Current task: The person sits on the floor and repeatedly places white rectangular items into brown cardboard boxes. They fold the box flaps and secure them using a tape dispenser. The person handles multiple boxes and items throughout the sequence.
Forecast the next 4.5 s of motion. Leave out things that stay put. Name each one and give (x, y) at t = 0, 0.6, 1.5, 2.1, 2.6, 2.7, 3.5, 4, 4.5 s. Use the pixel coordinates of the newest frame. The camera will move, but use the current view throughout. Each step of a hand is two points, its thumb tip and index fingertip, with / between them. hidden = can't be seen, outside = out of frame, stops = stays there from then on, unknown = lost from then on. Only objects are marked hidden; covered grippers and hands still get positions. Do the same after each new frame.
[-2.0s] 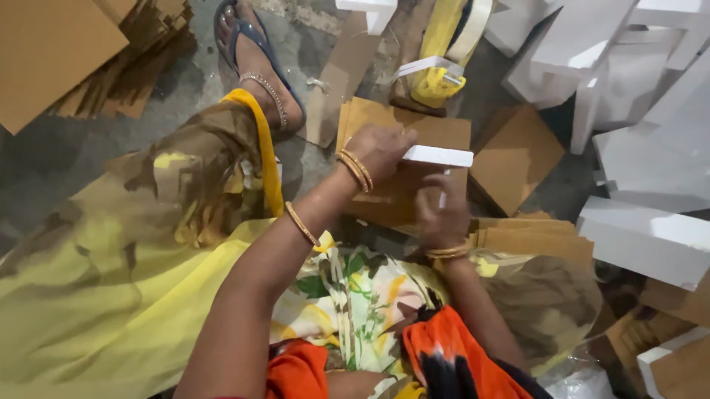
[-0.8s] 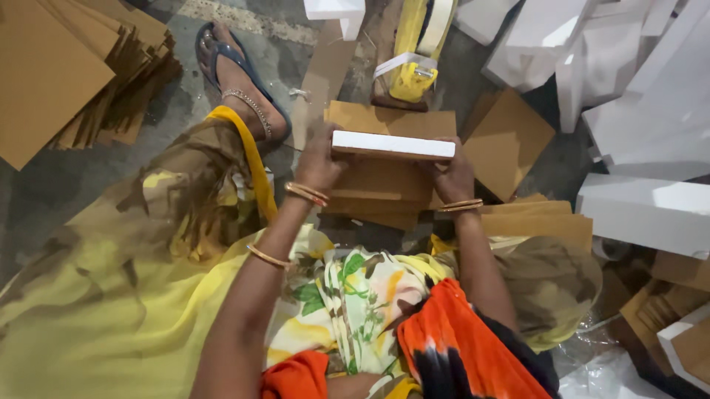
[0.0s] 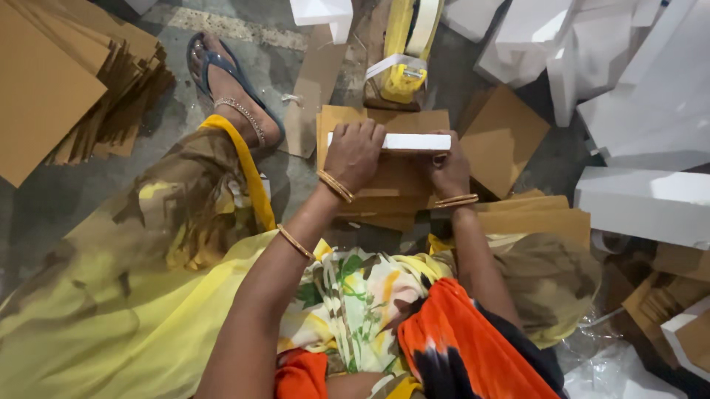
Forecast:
white L-shaped foam piece with brown cardboard lining: (389, 154) (381, 149) (378, 140) (378, 141) (379, 145) (379, 144) (378, 142) (386, 156) (388, 155)
left hand: (376, 143)/(378, 135) (369, 140)/(374, 124) (366, 132)/(367, 124) (368, 129)/(369, 122) (367, 137)/(369, 127) (366, 137)/(368, 128) (369, 136)/(370, 127) (374, 150)/(380, 135) (375, 143)/(382, 133)
right hand: (424, 152)/(435, 138) (422, 154)/(431, 131) (431, 75)/(429, 77) (417, 165)/(416, 163) (415, 158)/(427, 151) (416, 160)/(432, 150) (415, 115)/(425, 80) (424, 147)/(417, 133) (433, 164)/(430, 144)

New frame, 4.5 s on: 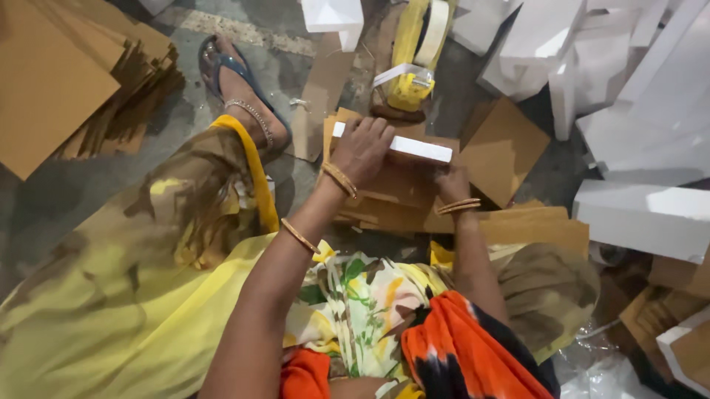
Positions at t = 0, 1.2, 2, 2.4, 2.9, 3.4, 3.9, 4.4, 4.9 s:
white L-shaped foam piece with brown cardboard lining: (392, 156) (437, 154) (438, 158) (438, 157) (436, 167) (434, 169) (432, 166) (468, 124) (377, 143)
left hand: (379, 144)/(386, 134) (387, 139)/(395, 121) (382, 156)/(393, 125) (383, 158)/(392, 123) (380, 169)/(387, 143) (396, 165)/(406, 137) (373, 169)/(383, 141) (415, 155)/(401, 119) (375, 139)/(382, 112)
right hand: (435, 166)/(432, 146) (397, 168)/(396, 163) (429, 139)/(433, 131) (413, 110)/(427, 73) (405, 129)/(429, 76) (401, 124)/(432, 69) (398, 131)/(424, 93) (474, 146)/(488, 139) (452, 128)/(458, 115)

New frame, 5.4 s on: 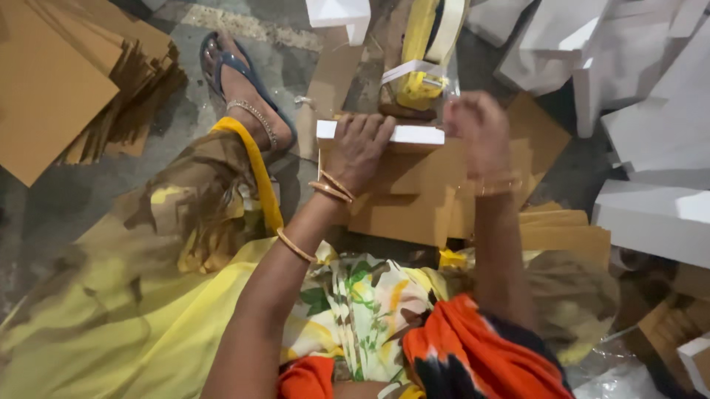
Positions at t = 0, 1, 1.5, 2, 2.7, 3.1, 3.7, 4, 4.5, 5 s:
white L-shaped foam piece with brown cardboard lining: (382, 142) (382, 140) (382, 150) (388, 157) (432, 166) (445, 164) (451, 160) (446, 167) (442, 174) (438, 176)
left hand: (379, 143)/(389, 118) (375, 139)/(391, 112) (380, 153)/(392, 130) (389, 156)/(403, 137) (378, 155)/(395, 132) (398, 148)/(406, 123) (394, 157)/(401, 128) (386, 155)/(403, 127) (384, 159)/(401, 139) (397, 183)/(403, 151)
right hand: (450, 108)/(447, 107) (436, 111)/(449, 80) (428, 129)/(439, 99) (430, 172)/(434, 142) (448, 67)/(445, 67) (404, 169)/(404, 164) (410, 170)/(416, 166) (435, 114)/(454, 81) (417, 120)/(434, 87) (409, 142)/(400, 125)

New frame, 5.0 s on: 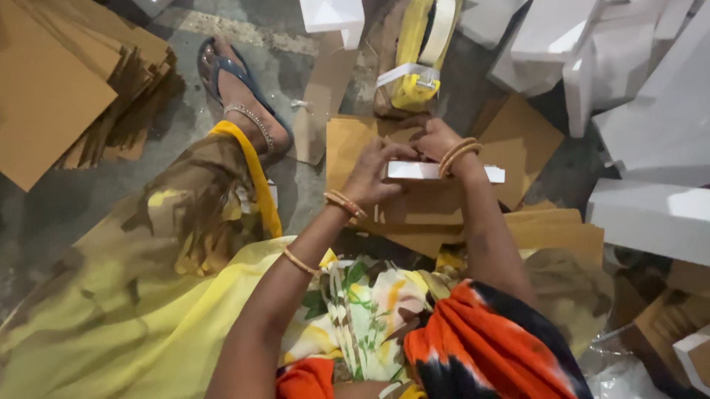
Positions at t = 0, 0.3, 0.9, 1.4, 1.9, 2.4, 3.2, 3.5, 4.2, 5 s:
white L-shaped foam piece with brown cardboard lining: (438, 181) (442, 186) (549, 146) hidden hidden hidden hidden hidden hidden hidden
white L-shaped foam piece: (536, 44) (536, 44) (536, 44) (536, 44) (551, 48) (571, 113) (411, 190) (396, 185) (399, 180) (409, 180)
brown cardboard sheet: hidden (410, 183) (410, 183) (410, 183) (410, 183) (410, 191) (407, 136) (403, 130) (410, 152) (416, 149)
left hand: (398, 187)/(404, 156) (390, 181)/(400, 159) (391, 189)/(386, 155) (393, 194)/(385, 153) (397, 198)/(391, 159) (414, 188)/(428, 151) (374, 137)/(374, 114) (394, 135)/(381, 109) (393, 163)/(400, 154) (386, 175)/(378, 136)
right hand: (409, 147)/(401, 131) (410, 137)/(415, 123) (569, 165)/(598, 146) (489, 58)/(517, 25) (567, 45)/(588, 40) (569, 196)/(595, 178) (451, 243)/(445, 216) (432, 232)/(420, 193) (446, 185)/(472, 148) (434, 177)/(471, 126)

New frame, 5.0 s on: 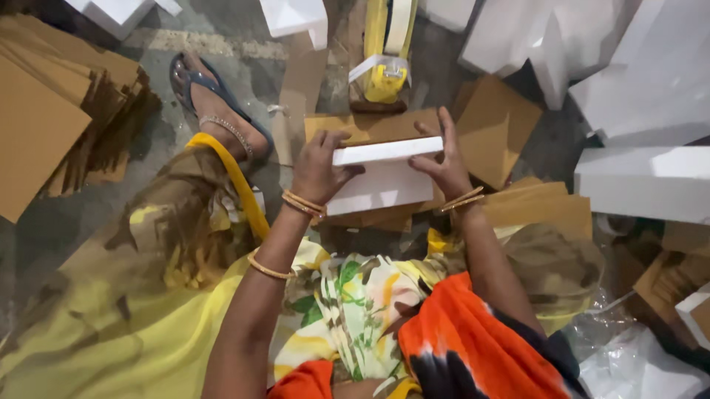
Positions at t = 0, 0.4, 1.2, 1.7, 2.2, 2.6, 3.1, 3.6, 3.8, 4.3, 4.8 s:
white L-shaped foam piece: (384, 171) (379, 167) (382, 165) (381, 162) (382, 162) (379, 157) (376, 157) (376, 161) (372, 162) (372, 160) (376, 154)
brown cardboard sheet: (386, 140) (378, 135) (379, 132) (378, 129) (379, 132) (377, 130) (375, 126) (373, 129) (368, 129) (373, 129) (377, 125)
left hand: (361, 168)/(347, 131) (369, 160)/(336, 114) (331, 135)/(339, 137) (328, 126)/(335, 132) (352, 146)/(334, 140) (341, 139)/(328, 132) (330, 134)/(331, 134) (319, 131)/(326, 121) (328, 139)/(327, 126) (335, 160)/(327, 141) (339, 152)/(322, 132)
right hand: (410, 164)/(441, 110) (427, 134)/(424, 115) (430, 129)/(415, 122) (431, 129)/(415, 126) (428, 131)/(419, 127) (425, 136)/(421, 124) (436, 122)/(420, 120) (430, 127)/(422, 120) (433, 127)/(418, 124) (406, 148)/(411, 128) (404, 152)/(413, 131)

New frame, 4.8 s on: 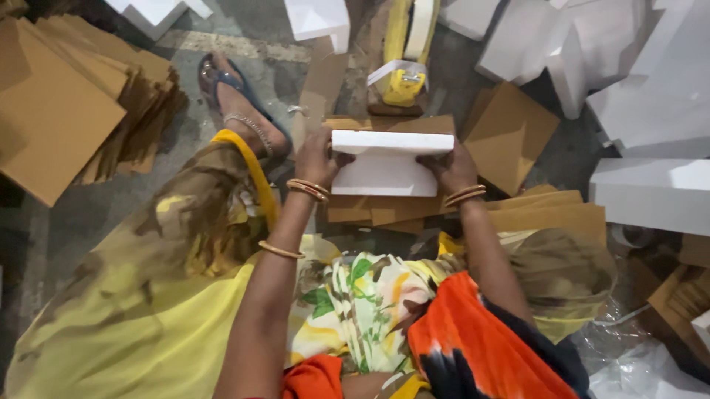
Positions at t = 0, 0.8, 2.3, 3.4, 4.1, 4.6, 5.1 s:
white L-shaped foam piece: (389, 158) (396, 160) (354, 185) (398, 147) (391, 145) (393, 138) (387, 136)
brown cardboard sheet: (511, 136) (521, 125) (406, 153) (392, 184) (385, 173) (383, 166) (381, 163)
left hand: (353, 155)/(338, 136) (400, 155)/(387, 137) (392, 144)/(380, 136) (395, 169)/(386, 142) (376, 154)/(381, 135) (362, 162)/(338, 137) (350, 153)/(335, 132)
right hand: (417, 158)/(426, 137) (477, 128)/(500, 117) (444, 195)/(439, 174) (395, 208)/(388, 175) (424, 156)/(426, 137) (422, 160)/(425, 140) (412, 152)/(425, 135)

